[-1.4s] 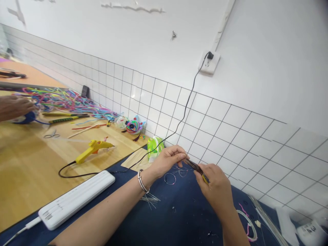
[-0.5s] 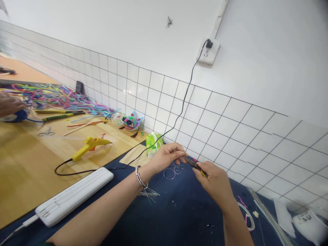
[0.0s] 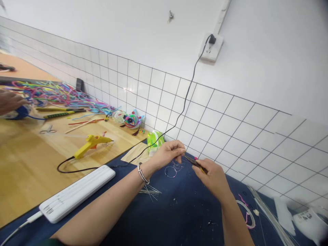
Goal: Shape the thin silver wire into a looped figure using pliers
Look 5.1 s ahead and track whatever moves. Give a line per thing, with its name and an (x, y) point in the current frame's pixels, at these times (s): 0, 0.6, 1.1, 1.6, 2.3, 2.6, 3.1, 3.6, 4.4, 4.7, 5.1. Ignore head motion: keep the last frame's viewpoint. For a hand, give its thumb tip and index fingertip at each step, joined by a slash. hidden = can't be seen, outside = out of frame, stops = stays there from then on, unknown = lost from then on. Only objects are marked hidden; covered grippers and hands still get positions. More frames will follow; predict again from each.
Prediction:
yellow-handled pliers: (196, 164) (196, 164) (196, 164) (197, 165) (198, 165) (204, 163) (205, 162) (199, 165) (197, 166) (194, 164) (192, 163)
looped silver wire figure: (178, 164) (178, 164) (178, 164) (179, 165) (180, 165) (183, 165) (182, 171) (181, 173) (179, 174) stops
left hand: (185, 150)/(184, 153) (185, 152)/(184, 154) (185, 151)/(184, 154) (185, 152)/(185, 155) (186, 153)/(186, 156) (185, 149)/(185, 151) (184, 152)/(183, 154) (185, 152)/(185, 155) (186, 157)/(188, 159) (188, 158)/(188, 160) (189, 158)/(187, 159)
right hand: (197, 167)/(195, 166) (197, 167)/(195, 165) (197, 166)/(196, 164) (198, 168)/(195, 168) (199, 169)/(197, 168) (203, 167)/(202, 164) (205, 165)/(205, 163) (203, 167)/(201, 161) (199, 168)/(197, 164) (196, 167)/(195, 162) (196, 167)/(194, 162)

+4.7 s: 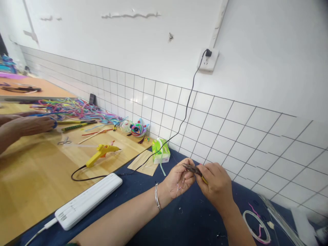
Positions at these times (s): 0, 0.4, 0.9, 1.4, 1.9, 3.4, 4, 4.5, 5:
yellow-handled pliers: (196, 171) (195, 169) (193, 169) (205, 168) (201, 169) (199, 170) (199, 170) (201, 170) (202, 171)
looped silver wire figure: (181, 180) (181, 179) (180, 175) (180, 168) (182, 168) (182, 171) stops
left hand: (191, 164)/(190, 166) (191, 164)/(190, 165) (188, 159)/(187, 162) (184, 152)/(185, 155) (186, 157)/(188, 160) (186, 155)/(187, 159) (186, 156)/(188, 160) stops
right hand: (199, 173)/(198, 168) (198, 173)/(197, 168) (199, 174)/(197, 167) (203, 171)/(203, 169) (201, 173)/(201, 167) (202, 173)/(200, 168) (201, 174)/(199, 170) (204, 174)/(203, 170) (204, 175)/(204, 175)

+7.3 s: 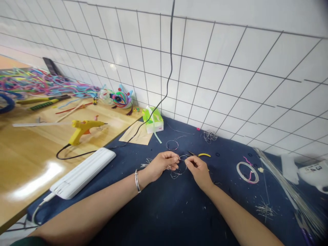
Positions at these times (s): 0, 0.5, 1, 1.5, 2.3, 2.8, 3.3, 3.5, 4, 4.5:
looped silver wire figure: (179, 167) (176, 171) (176, 171) (176, 170) (177, 173) (177, 174) (176, 174) (174, 169) (176, 169) (180, 161)
left hand: (179, 159)/(179, 159) (179, 161)/(179, 163) (180, 162)/(179, 164) (181, 163)/(180, 165) (181, 163)/(180, 164) (182, 163)/(180, 166) (180, 162)/(178, 165) (177, 157)/(176, 161) (177, 157)/(177, 160) (174, 152)/(177, 153)
right hand: (189, 161)/(187, 164) (187, 163)/(184, 167) (186, 164)/(185, 169) (187, 163)/(183, 164) (187, 161)/(184, 162) (187, 162)/(185, 165) (186, 163)/(184, 165) (182, 166)/(182, 164) (184, 165)/(183, 165) (186, 162)/(185, 161)

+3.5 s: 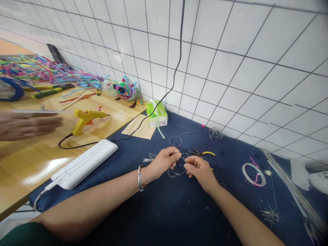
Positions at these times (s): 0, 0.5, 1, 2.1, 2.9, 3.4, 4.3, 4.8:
looped silver wire figure: (178, 167) (180, 167) (184, 159) (185, 157) (179, 168) (183, 164) (182, 160) (183, 165)
left hand: (182, 155)/(180, 158) (182, 154)/(181, 158) (179, 149)/(182, 150) (179, 150)/(182, 151) (183, 155)/(183, 157) (182, 154)/(183, 153) (180, 151)/(178, 152) (183, 155)/(183, 155)
right hand: (186, 165)/(186, 162) (188, 163)/(187, 163) (191, 160)/(190, 159) (192, 159)/(191, 158) (187, 165)/(185, 161) (192, 161)/(189, 160) (188, 163)/(186, 163) (192, 160)/(187, 157)

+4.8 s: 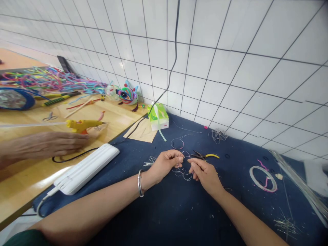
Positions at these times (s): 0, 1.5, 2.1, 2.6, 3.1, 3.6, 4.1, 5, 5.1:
looped silver wire figure: (184, 169) (191, 152) (192, 152) (191, 152) (188, 157) (188, 158) (182, 169) (182, 163) (183, 163)
right hand: (194, 164)/(189, 161) (191, 164)/(191, 168) (196, 161)/(194, 164) (190, 166)/(189, 166) (196, 160)/(193, 166) (199, 159)/(195, 162) (193, 165)/(190, 169) (189, 167)/(186, 170) (190, 166)/(187, 170)

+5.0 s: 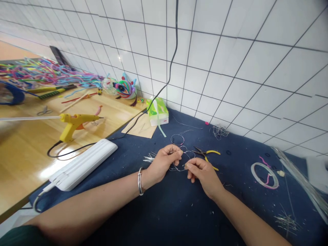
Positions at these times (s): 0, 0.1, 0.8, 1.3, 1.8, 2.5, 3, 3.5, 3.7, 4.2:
looped silver wire figure: (183, 159) (183, 159) (183, 169) (185, 172) (184, 172) (186, 173) (188, 166) (188, 167) (186, 169) (187, 166)
left hand: (182, 152)/(181, 154) (183, 153)/(182, 155) (185, 156)/(186, 154) (185, 161)/(187, 161) (184, 158)/(185, 159) (185, 162)/(187, 164) (184, 160)/(186, 153) (183, 159)/(185, 153) (186, 157)/(185, 159) (183, 152)/(182, 157)
right hand: (189, 164)/(187, 166) (190, 163)/(188, 166) (193, 163)/(190, 166) (193, 164)/(191, 168) (193, 164)/(192, 168) (193, 163)/(192, 168) (197, 158)/(196, 161) (197, 158)/(194, 162) (195, 159)/(193, 162) (196, 159)/(191, 158)

